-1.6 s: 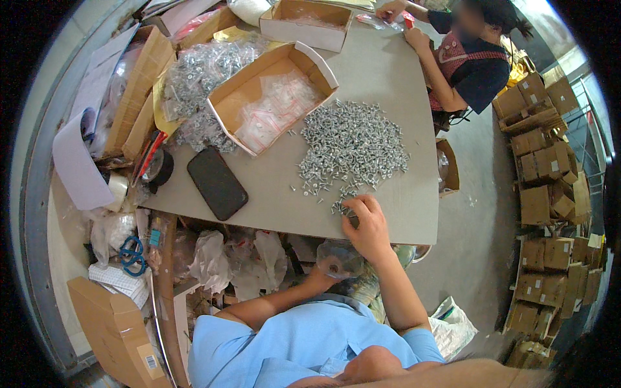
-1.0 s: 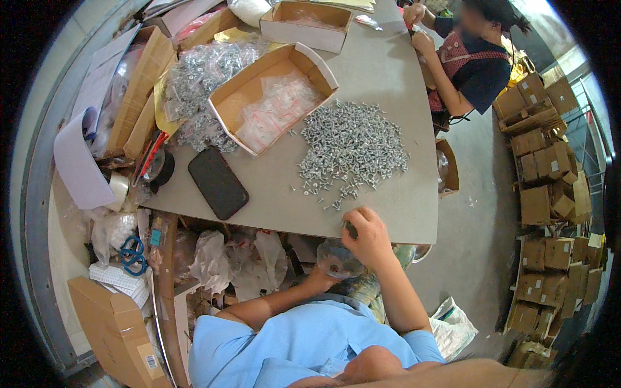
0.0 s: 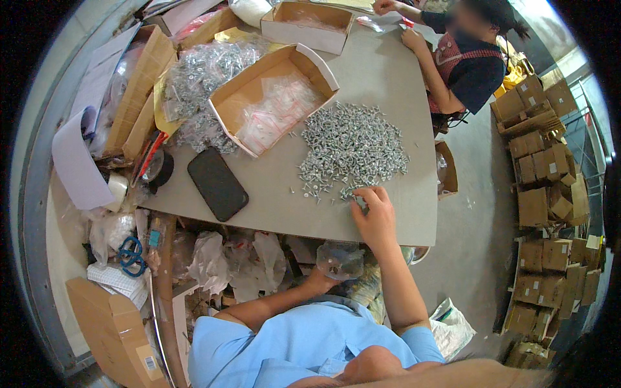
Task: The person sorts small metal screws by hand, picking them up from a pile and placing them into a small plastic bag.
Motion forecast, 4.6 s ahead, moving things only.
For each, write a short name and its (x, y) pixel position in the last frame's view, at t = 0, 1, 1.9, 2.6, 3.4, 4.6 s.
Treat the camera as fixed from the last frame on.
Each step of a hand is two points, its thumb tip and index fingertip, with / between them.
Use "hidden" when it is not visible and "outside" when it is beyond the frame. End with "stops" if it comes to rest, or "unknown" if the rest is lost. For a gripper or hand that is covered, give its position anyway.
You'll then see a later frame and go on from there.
clear plastic funnel: (340, 260) (339, 259) (323, 258) (340, 263) stops
small clear zip bag: hidden hidden hidden (346, 266) (254, 97) hidden
left hand: (347, 277)/(340, 272) (347, 278)/(340, 270) (335, 279)/(328, 271) (341, 266)/(345, 258) (256, 106)/(252, 103) (290, 189)/(288, 188)
right hand: (354, 204)/(356, 196) (342, 202)/(343, 191) (345, 252)/(345, 248) (348, 274)/(355, 266) (379, 238)/(383, 236) (358, 213)/(370, 180)

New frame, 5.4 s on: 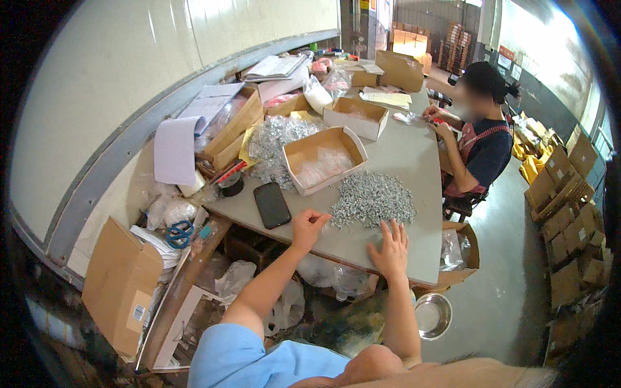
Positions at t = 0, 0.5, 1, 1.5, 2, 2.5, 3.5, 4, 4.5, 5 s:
clear plastic funnel: (349, 281) (349, 281) (349, 281) (353, 287) (351, 291) (351, 294) (351, 290) (350, 294) stops
small clear zip bag: (327, 226) (325, 232) (326, 313) hidden hidden hidden hidden hidden hidden hidden
bunch of small metal screws: hidden hidden (363, 238) (372, 251) (374, 253) (378, 265) hidden hidden hidden hidden
left hand: (328, 216)/(323, 216) (327, 222)/(325, 221) (330, 309)/(326, 309) (354, 321)/(359, 312) (355, 321)/(355, 312) (353, 324)/(350, 317) (357, 318)/(357, 309) (356, 321)/(354, 314) (356, 322)/(354, 314) (358, 319)/(358, 310)
right hand: (373, 247)/(386, 223) (369, 243)/(385, 222) (354, 263)/(366, 240) (367, 258)/(374, 242) (374, 259)/(377, 247) (374, 266)/(375, 258) (356, 257)/(358, 250) (356, 255)/(359, 250) (361, 236)/(365, 231) (354, 263)/(354, 259)

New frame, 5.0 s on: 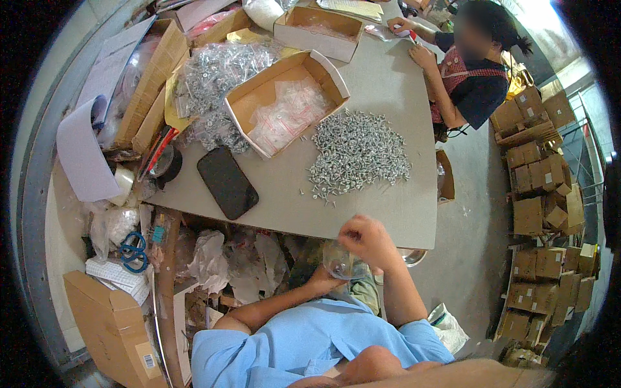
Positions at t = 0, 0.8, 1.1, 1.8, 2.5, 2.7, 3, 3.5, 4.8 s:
small clear zip bag: hidden hidden hidden hidden (311, 273) (326, 261) (330, 263) (233, 102) hidden
left hand: (350, 278)/(346, 266) (350, 279)/(343, 273) (350, 279)/(343, 273) (343, 273)/(339, 264) (319, 290)/(327, 258) (319, 266)/(321, 253) (325, 260)/(323, 255) (248, 94)/(248, 88) (303, 215)/(305, 207)
right hand: (345, 238)/(344, 232) (348, 216)/(350, 210) (349, 219)/(352, 211) (347, 248)/(348, 243) (321, 285)/(318, 280) (333, 270)/(334, 262) (332, 267)/(336, 259) (358, 243)/(360, 238) (367, 193)/(380, 166)

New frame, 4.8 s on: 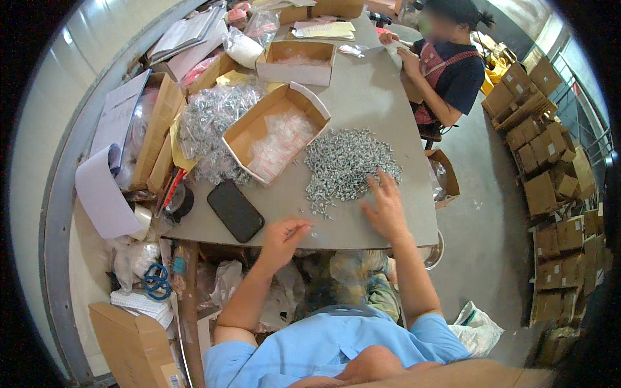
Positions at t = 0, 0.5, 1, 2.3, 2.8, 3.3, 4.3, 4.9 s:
small clear zip bag: (312, 236) (313, 283) (315, 289) hidden hidden hidden hidden hidden
left hand: (307, 230)/(308, 223) (311, 270)/(314, 271) (321, 284)/(316, 286) (362, 285)/(358, 278) stops
right hand: (365, 202)/(372, 176) (351, 249)/(354, 217) (364, 240)/(374, 212) (362, 247)/(360, 240) (357, 228)/(358, 223) (347, 219)/(348, 211) (365, 222)/(365, 216) (357, 204)/(359, 195)

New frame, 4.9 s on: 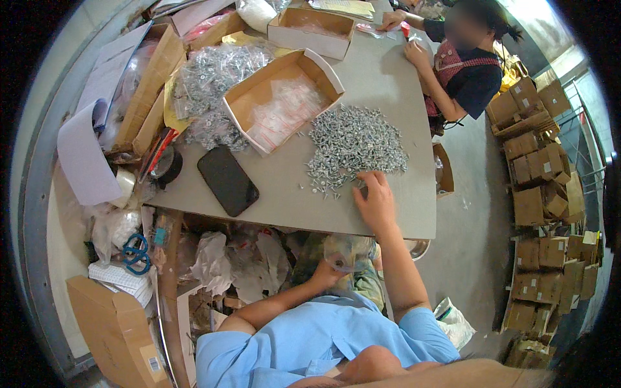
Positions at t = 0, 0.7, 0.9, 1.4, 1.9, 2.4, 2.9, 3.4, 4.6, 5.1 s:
small clear zip bag: hidden hidden hidden hidden hidden (308, 270) (330, 257) (287, 193) (245, 58) hidden
bunch of small metal screws: (362, 188) (355, 200) (354, 203) (357, 229) hidden hidden hidden hidden hidden hidden
left hand: (351, 271)/(343, 266) (351, 271)/(344, 267) (351, 270)/(343, 267) (350, 271)/(343, 260) (350, 271)/(345, 257) (321, 288)/(324, 269) (327, 256)/(325, 252) (275, 184)/(274, 185) (240, 68)/(239, 59) (268, 124)/(268, 117)
right hand: (358, 187)/(361, 178) (353, 201)/(355, 189) (349, 204)/(351, 193) (349, 228)/(351, 223) (350, 232)/(353, 229) (317, 281)/(310, 273) (332, 263)/(336, 254) (352, 242)/(356, 240) (332, 212)/(332, 196) (314, 204)/(318, 172)

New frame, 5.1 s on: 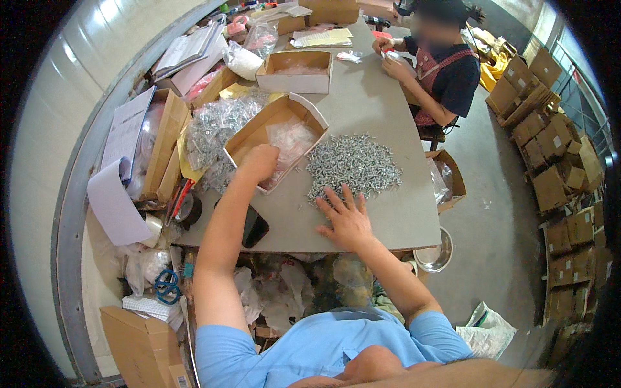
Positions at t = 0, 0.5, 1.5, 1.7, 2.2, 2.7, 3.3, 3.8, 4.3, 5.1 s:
small clear zip bag: hidden hidden (275, 153) (285, 193) (333, 260) (343, 269) (316, 278) (322, 287) (347, 293) hidden
left hand: (273, 164)/(272, 158) (278, 153)/(260, 154) (270, 149)/(267, 145) (289, 187)/(285, 185) (336, 258)/(328, 249) (337, 258)/(340, 255) (318, 267)/(313, 272) (326, 281)/(324, 283) (353, 296)/(353, 290) (368, 290)/(362, 282)
right hand: (320, 229)/(321, 201) (351, 238)/(359, 210) (359, 236)/(361, 213) (375, 231)/(371, 210) (363, 233)/(365, 216) (357, 229)/(359, 224) (367, 225)/(369, 219) (368, 244)/(370, 237) (389, 220)/(392, 205) (349, 222)/(352, 213)

